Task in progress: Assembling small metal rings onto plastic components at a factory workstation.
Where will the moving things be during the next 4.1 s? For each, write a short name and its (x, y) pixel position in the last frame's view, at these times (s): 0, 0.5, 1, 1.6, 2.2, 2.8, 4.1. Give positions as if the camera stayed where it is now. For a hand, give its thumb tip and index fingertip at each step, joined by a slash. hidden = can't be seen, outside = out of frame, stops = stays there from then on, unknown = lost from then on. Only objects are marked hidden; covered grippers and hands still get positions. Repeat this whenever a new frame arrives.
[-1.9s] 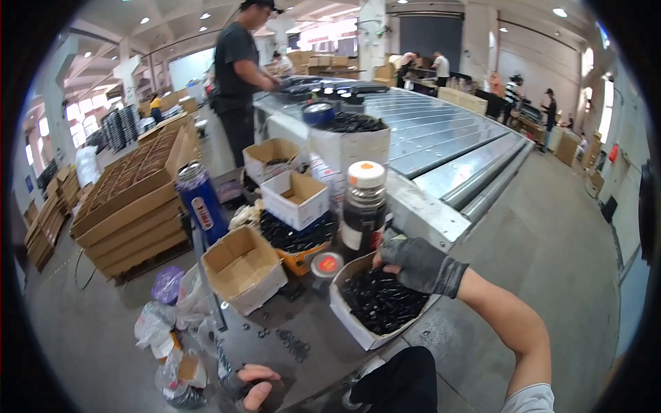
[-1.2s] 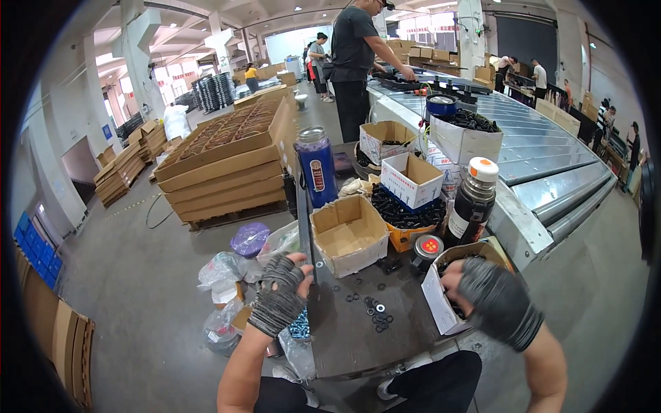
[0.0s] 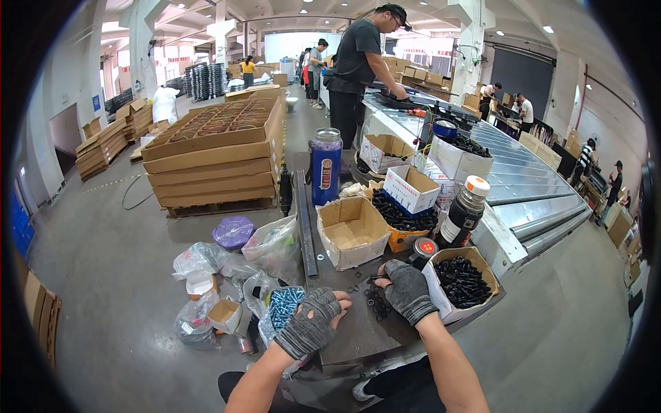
bunch of black bolts: hidden (340, 296) (339, 318) (350, 336) (327, 314) (327, 306) (327, 302)
left hand: (340, 313)/(348, 306) (339, 299)/(338, 288) (332, 321)/(334, 310) (347, 345)/(349, 332) (326, 319)/(325, 310) (324, 311)/(322, 302) (318, 304)/(320, 297)
right hand: (378, 282)/(384, 274) (351, 304)/(352, 290) (358, 329)/(361, 313) (357, 338)/(360, 329) (388, 304)/(388, 297) (357, 306)/(356, 299) (338, 297)/(340, 293)

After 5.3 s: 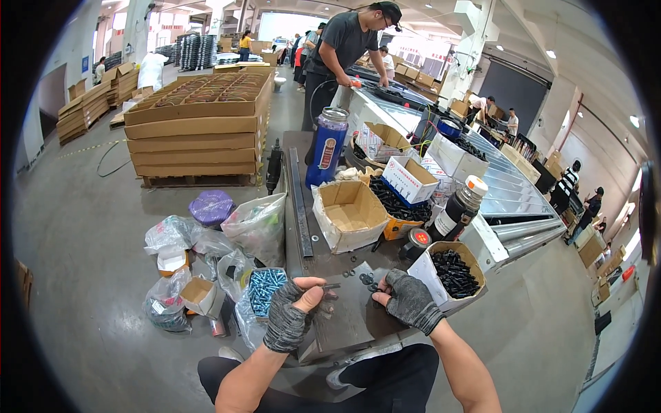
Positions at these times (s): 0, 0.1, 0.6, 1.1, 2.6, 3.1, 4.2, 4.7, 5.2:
bunch of black bolts: (327, 289) (330, 289) (330, 287) (322, 283) (313, 276) (312, 270) hidden hidden hidden
left hand: (317, 289)/(322, 282) (318, 289)/(324, 282) (320, 289)/(324, 283) (312, 283)/(321, 281) (306, 281)/(306, 272) (309, 280)/(307, 271) (349, 326)/(354, 310) (342, 323)/(345, 313) (345, 322)/(349, 314)
right hand: (375, 296)/(383, 289) (377, 294)/(384, 287) (341, 281)/(346, 294) (332, 270)/(342, 292) (316, 268)/(317, 259) (321, 269)/(318, 260) (479, 265)/(479, 256) (457, 267)/(452, 259) (457, 285)/(455, 277)

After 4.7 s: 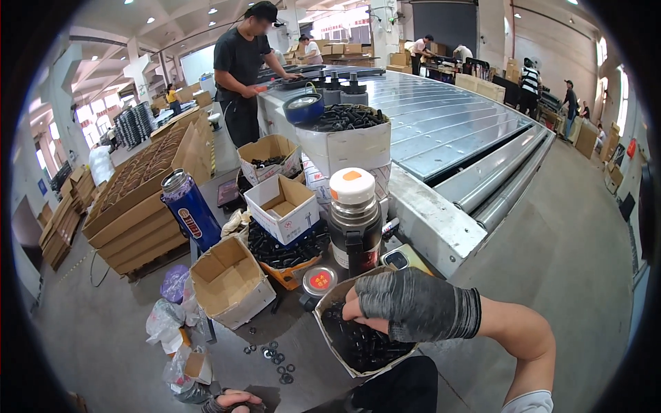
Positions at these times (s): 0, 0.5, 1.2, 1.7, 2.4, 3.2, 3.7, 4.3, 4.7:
single black bolt: (277, 304) (277, 304) (277, 304) (277, 304) (277, 304) (277, 304) (265, 329) (253, 355) (258, 361)
left hand: (246, 406)/(248, 396) (248, 404)/(251, 396) (253, 408)/(257, 401) (256, 409)/(260, 403) (276, 386)/(274, 375) (238, 345)/(236, 338) (226, 355)/(225, 348) (237, 371)/(236, 363) (239, 376)/(236, 368)
right hand: (365, 322)/(350, 315) (367, 351)/(358, 343) (365, 373)/(358, 365) (370, 365)/(352, 348) (358, 363)/(355, 358) (290, 341)/(281, 326) (293, 314)/(290, 296) (272, 352)/(265, 340) (279, 348)/(278, 334)

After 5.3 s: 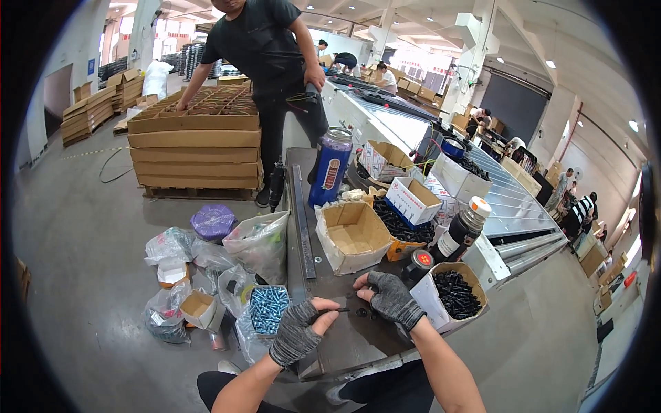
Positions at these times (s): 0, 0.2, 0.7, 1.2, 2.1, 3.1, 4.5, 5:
small black washer: hidden (354, 294) (350, 297) (340, 300) hidden hidden hidden hidden
left hand: (334, 316)/(336, 308) (334, 315)/(336, 306) (327, 305)/(326, 297) (326, 308)/(325, 302) (333, 326)/(334, 310) (336, 331)/(342, 319) (343, 329)/(350, 320) (338, 331)/(345, 322)
right hand: (360, 295)/(360, 289) (359, 297)/(357, 289) (357, 300)/(356, 291) (348, 300)/(342, 292) (360, 323)/(359, 312) (455, 301)/(451, 292) (446, 310)/(441, 303) (445, 305)/(442, 297)

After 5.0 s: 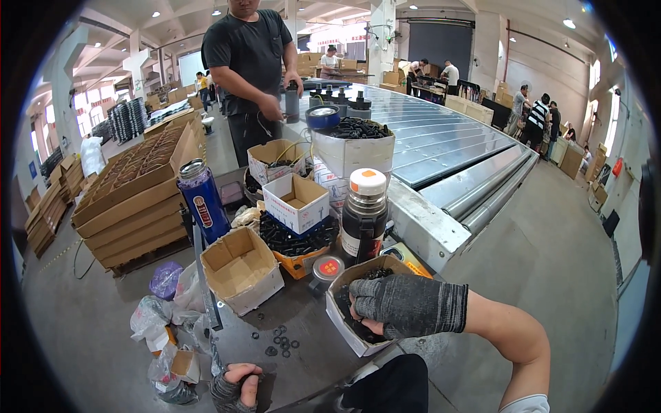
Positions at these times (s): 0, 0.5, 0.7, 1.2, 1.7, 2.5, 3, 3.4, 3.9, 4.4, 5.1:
left hand: (252, 376)/(252, 366) (252, 376)/(252, 366) (252, 376)/(253, 368) (252, 376)/(253, 369) (259, 377)/(257, 368) (126, 379)/(126, 376) (178, 363)/(178, 361) (202, 360)/(202, 358) (220, 406)/(224, 405) outside (259, 396)/(260, 394)
right hand: (366, 321)/(360, 312) (364, 326)/(358, 319) (367, 321)/(361, 314) (380, 329)/(366, 322) (379, 330)/(364, 319) (273, 391)/(263, 387) (233, 351)/(216, 345) (178, 356)/(181, 356) (252, 297)/(254, 292) (220, 339)/(220, 336) (211, 335)/(213, 333)

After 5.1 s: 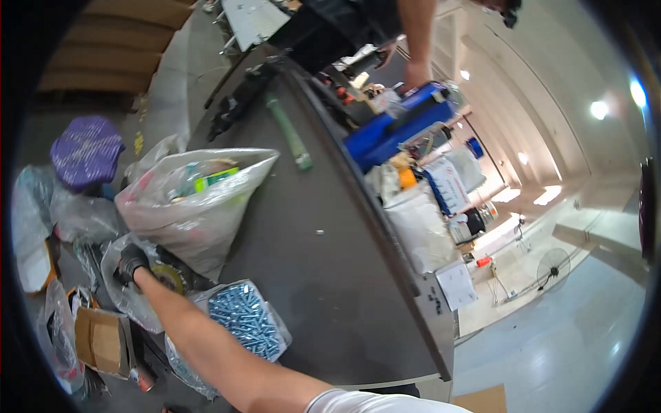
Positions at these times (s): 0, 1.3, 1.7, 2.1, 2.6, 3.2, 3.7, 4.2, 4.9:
left hand: (202, 378)/(202, 374) outside outside outside (44, 319)/(42, 314) (207, 306)/(202, 300) (120, 310)/(109, 301) (174, 356)/(156, 331) (431, 204)/(422, 199)
right hand: (117, 269)/(119, 266) (413, 274)/(407, 270) (424, 271)/(420, 267) (460, 290)/(464, 275) unknown

